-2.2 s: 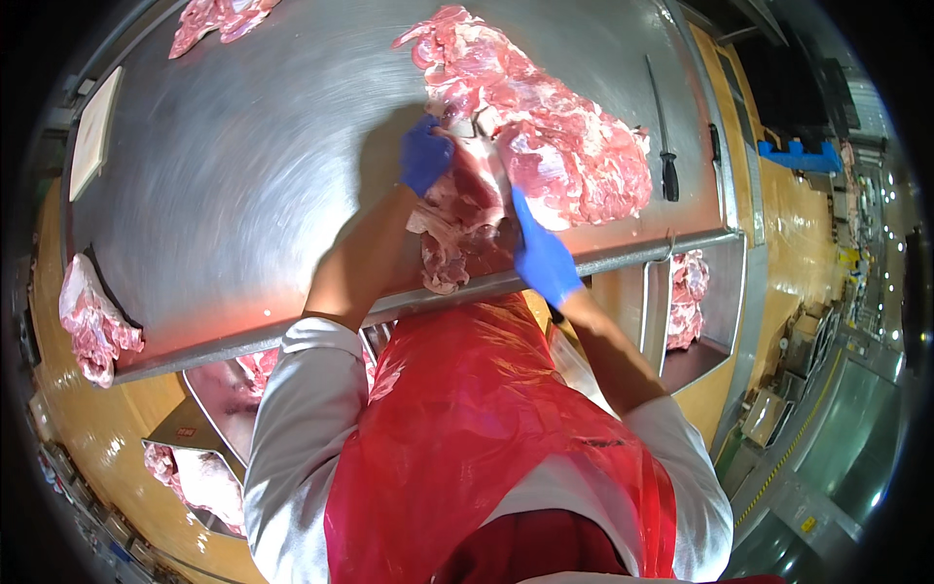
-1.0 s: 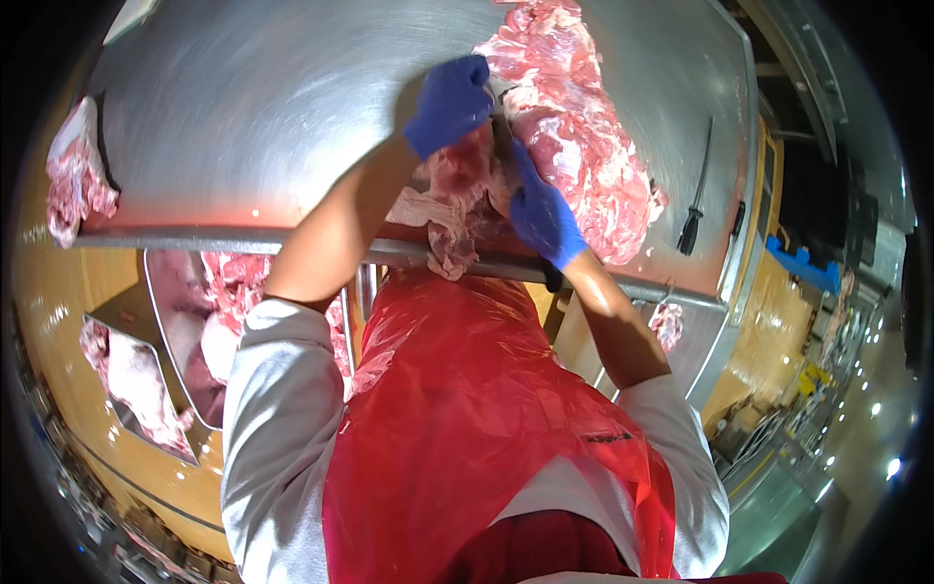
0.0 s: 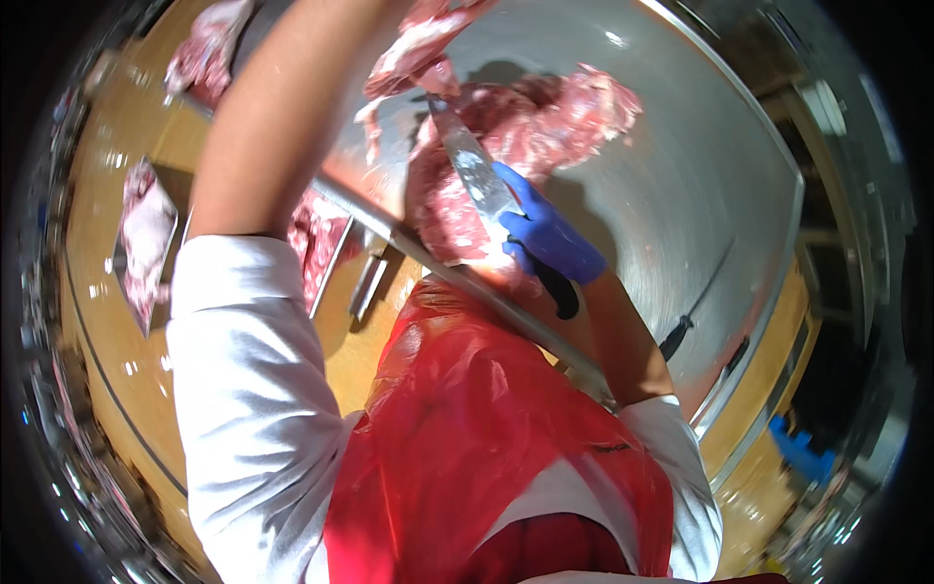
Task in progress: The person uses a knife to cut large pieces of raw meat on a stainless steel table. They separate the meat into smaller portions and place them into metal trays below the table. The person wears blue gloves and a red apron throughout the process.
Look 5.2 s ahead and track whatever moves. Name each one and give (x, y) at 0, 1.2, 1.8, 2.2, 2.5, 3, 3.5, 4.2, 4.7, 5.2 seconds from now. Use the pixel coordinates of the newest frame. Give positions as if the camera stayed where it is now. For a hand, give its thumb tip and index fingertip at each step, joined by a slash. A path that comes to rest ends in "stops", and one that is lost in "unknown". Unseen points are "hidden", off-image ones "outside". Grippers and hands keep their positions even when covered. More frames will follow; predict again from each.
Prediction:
large butcher knife with black handle: (493, 207) (571, 161) (685, 265) (611, 235) (574, 262) (630, 280) (637, 255) (536, 266) (576, 359) (685, 363)
large cut of raw meat: (504, 146) (471, 163) (584, 252) (615, 274) (611, 273) (580, 261) (581, 255) (620, 268) (611, 261) (611, 261)
long flap of raw meat: hidden (544, 93) (551, 119) (505, 200) (509, 197) (487, 223) (472, 230) (521, 183) (738, 220) (638, 512)
right hand: (506, 224)/(500, 178) (581, 189)/(610, 172) (678, 264)/(704, 269) (622, 235)/(654, 221) (571, 271)/(606, 250) (617, 288)/(654, 291) (628, 261)/(665, 257) (547, 257)/(580, 236) (559, 381)/(598, 347) (647, 386)/(668, 378)

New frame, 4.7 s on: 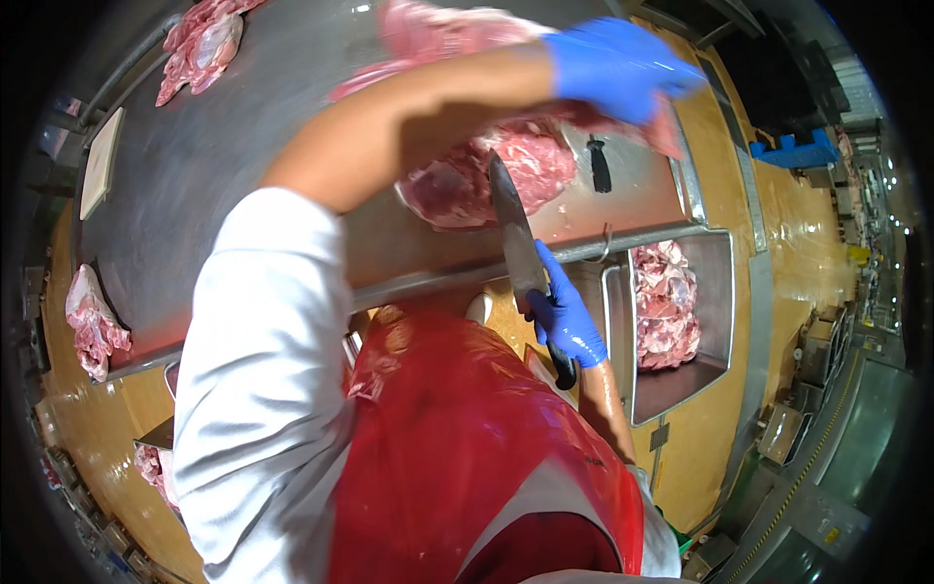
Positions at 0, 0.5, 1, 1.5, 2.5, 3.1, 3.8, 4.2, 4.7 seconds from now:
large butcher knife with black handle: (525, 270) (620, 185) (555, 153) (525, 111) (456, 7) (451, 145) (474, 158) (484, 184) (482, 141)
large cut of raw meat: (485, 175) (485, 175) (470, 169) (442, 139) (441, 136) (452, 127) (501, 133) (511, 128) (511, 128)
long flap of raw meat: (496, 51) (699, 329) hidden hidden hidden hidden hidden hidden hidden
left hand: (669, 115)/(691, 89) (631, 265)/(653, 237) (430, 130)/(417, 104) (411, 189)/(372, 156) (417, 166)/(385, 159) (412, 160)/(380, 156) (433, 165)/(402, 156) (418, 165)/(398, 156) (442, 159)/(384, 143)
right hand: (530, 298)/(533, 245) (608, 231)/(620, 208) (549, 168)/(570, 143) (519, 123)/(535, 95) (441, 44)/(449, 45) (452, 156)/(453, 155) (482, 194)/(486, 179) (492, 221)/(496, 213) (494, 174)/(499, 170)

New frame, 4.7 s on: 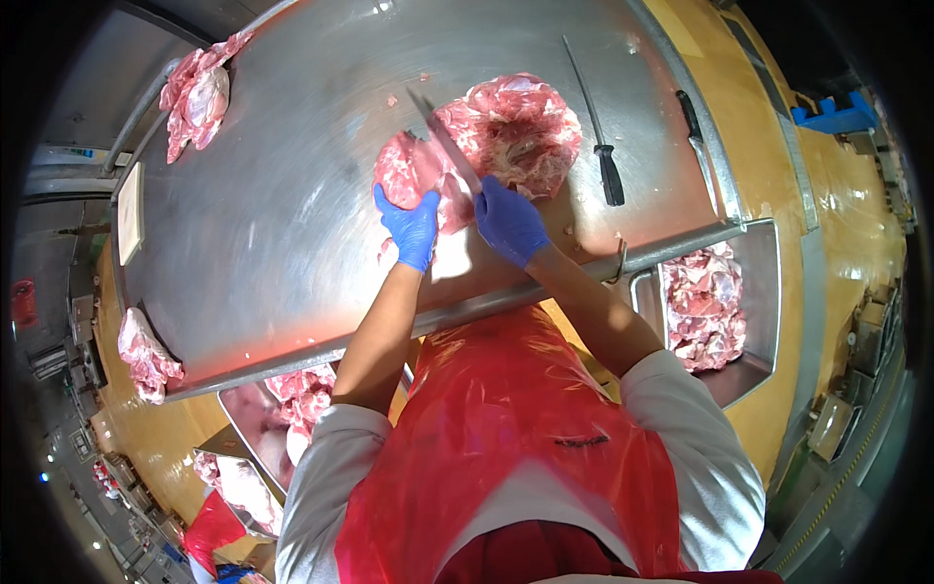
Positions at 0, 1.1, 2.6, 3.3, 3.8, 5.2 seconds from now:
large butcher knife with black handle: (467, 172) (467, 249) (550, 139) (262, 388) (392, 176) (411, 173)
large cut of raw meat: (514, 134) (514, 134) (503, 170) (299, 415) stops
small portion of raw meat: (420, 182) (361, 261) (314, 418) hidden hidden hidden
broad slab of raw meat: (197, 95) (197, 95) (197, 95) (197, 95) (197, 95) (200, 114)
left hand: (433, 194)/(375, 185) (340, 272)/(344, 255) (458, 176)/(448, 170) (331, 485)/(332, 485) (325, 377)/(322, 375) (230, 117)/(225, 99)
right hand: (484, 207)/(490, 201) (470, 259)/(480, 269) (543, 149)/(537, 143) (274, 391)/(278, 389) (395, 182)/(402, 194) (408, 190)/(410, 201)

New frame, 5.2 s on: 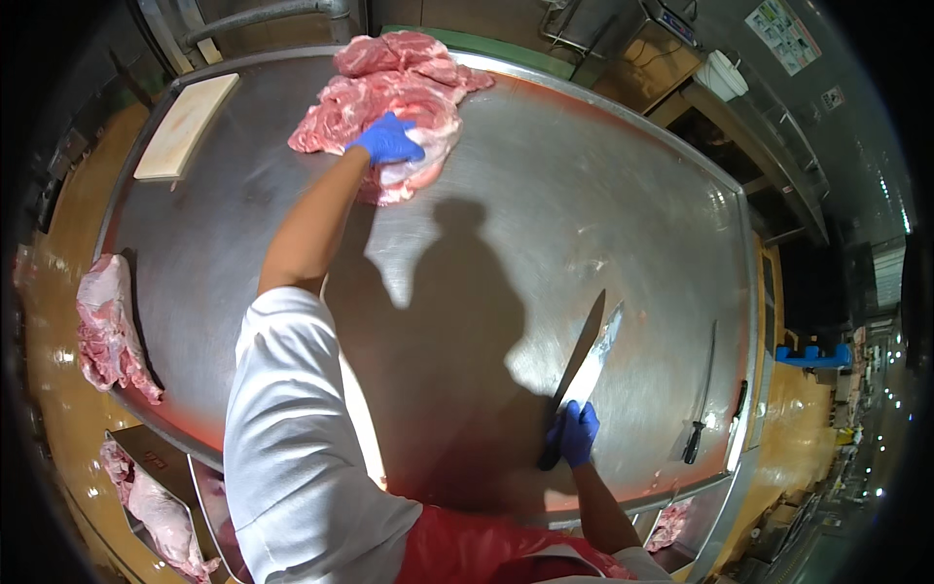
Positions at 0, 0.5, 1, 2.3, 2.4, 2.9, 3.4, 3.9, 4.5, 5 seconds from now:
large butcher knife with black handle: (581, 387) (579, 382) (659, 418) (649, 390) (648, 387) (697, 329) (623, 427) (619, 405) (618, 366) (618, 385)
broad slab of raw meat: (387, 114) (500, 379) (613, 491) (607, 488) (605, 487) (603, 467) (584, 461) (576, 456) (565, 444) (580, 441)
left hand: (420, 158)/(417, 122) (522, 408)/(508, 383) (544, 418)/(551, 366) (540, 454)/(551, 422) (546, 456)/(556, 420) (516, 434)/(510, 393) (441, 393)/(445, 381) (457, 423)/(439, 398) (496, 440)/(492, 389) (530, 460)/(516, 420)
right hand: (573, 402)/(566, 409) (575, 392)/(570, 391) (656, 426)/(648, 426) (651, 393)/(638, 391) (647, 391)/(632, 389) (664, 336)/(653, 338) (618, 435)/(602, 435) (612, 409)/(599, 397) (617, 361)/(609, 356) (612, 397)/(610, 393)

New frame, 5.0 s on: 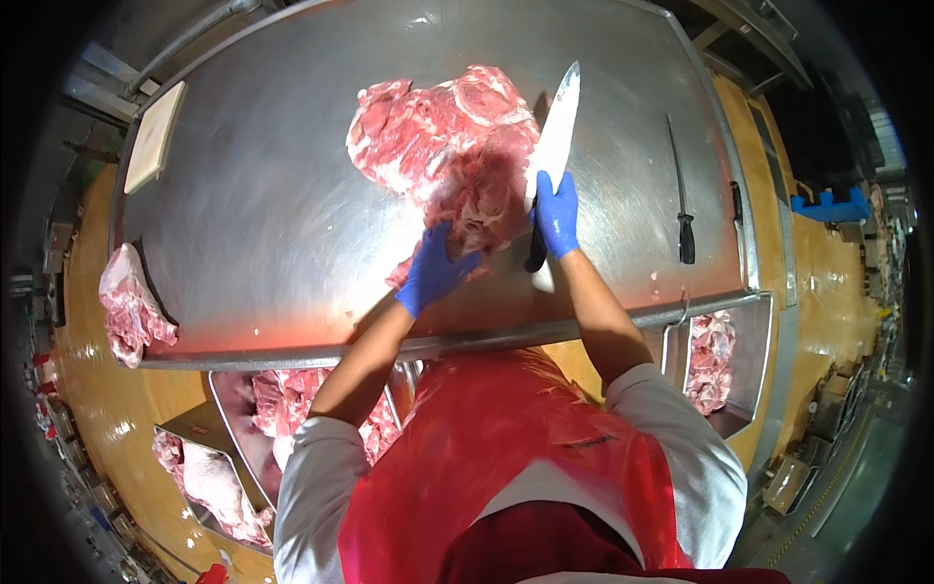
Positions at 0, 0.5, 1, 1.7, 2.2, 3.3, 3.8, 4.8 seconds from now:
large butcher knife with black handle: (547, 165) (543, 144) (560, 106) (519, 170) (500, 186) (479, 286) (436, 156) (538, 265)
broad slab of raw meat: (452, 161) (478, 177) (492, 166) (481, 161) (486, 156) (500, 165) (476, 154) (490, 173)
sinewy meat trimming: hidden hidden hidden hidden hidden (396, 192) (444, 192) (778, 267)
left hand: (478, 256)/(451, 218) (440, 185)/(418, 148) (418, 176)/(409, 170) (400, 206)/(398, 208) (432, 174)/(415, 175) (446, 182)/(438, 177) (519, 171)/(511, 164) (752, 368)/(753, 359)
right hand: (544, 176)/(545, 178) (538, 152)/(549, 136) (553, 110)/(563, 104) (519, 188)/(519, 183) (505, 199)/(496, 174) (465, 282)/(467, 244) (445, 217)/(446, 203) (547, 292)/(551, 251)

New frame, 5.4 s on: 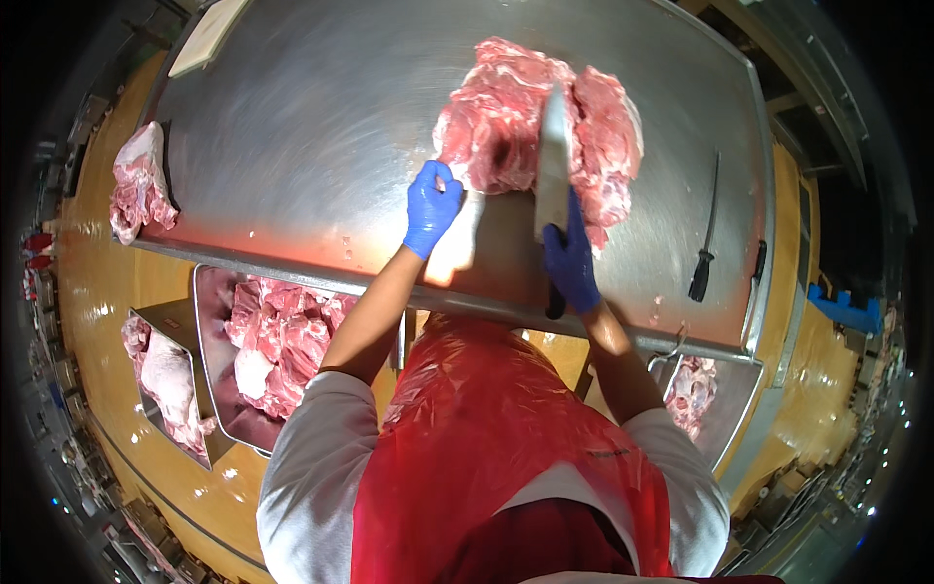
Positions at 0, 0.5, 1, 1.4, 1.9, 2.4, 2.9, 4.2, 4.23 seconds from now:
large butcher knife with black handle: (552, 201) (522, 236) (487, 222) (458, 192) (432, 260) (604, 321) (627, 100) (597, 120) (601, 119)
broad slab of raw meat: (536, 131) (520, 133) (519, 131) (534, 136) (541, 127) (541, 127) (544, 144) (494, 141) (489, 139)
thin fatty meat strip: hidden hidden (446, 193) (428, 180) (494, 236) hidden hidden hidden hidden
left hand: (452, 180)/(445, 181) (425, 192)/(423, 194) (464, 213)/(460, 212) (474, 240)/(472, 238) (659, 248)/(661, 218) (642, 385)/(652, 383) (507, 151)/(499, 129) (545, 232)/(526, 179) (541, 231)/(521, 180)
right hand: (552, 225)/(570, 186) (557, 269)/(540, 231) (495, 241)/(489, 212) (442, 213)/(439, 194) (451, 289)/(452, 264) (583, 364)/(602, 342) (631, 91)/(630, 93) (591, 133)/(592, 124) (594, 136)/(596, 128)

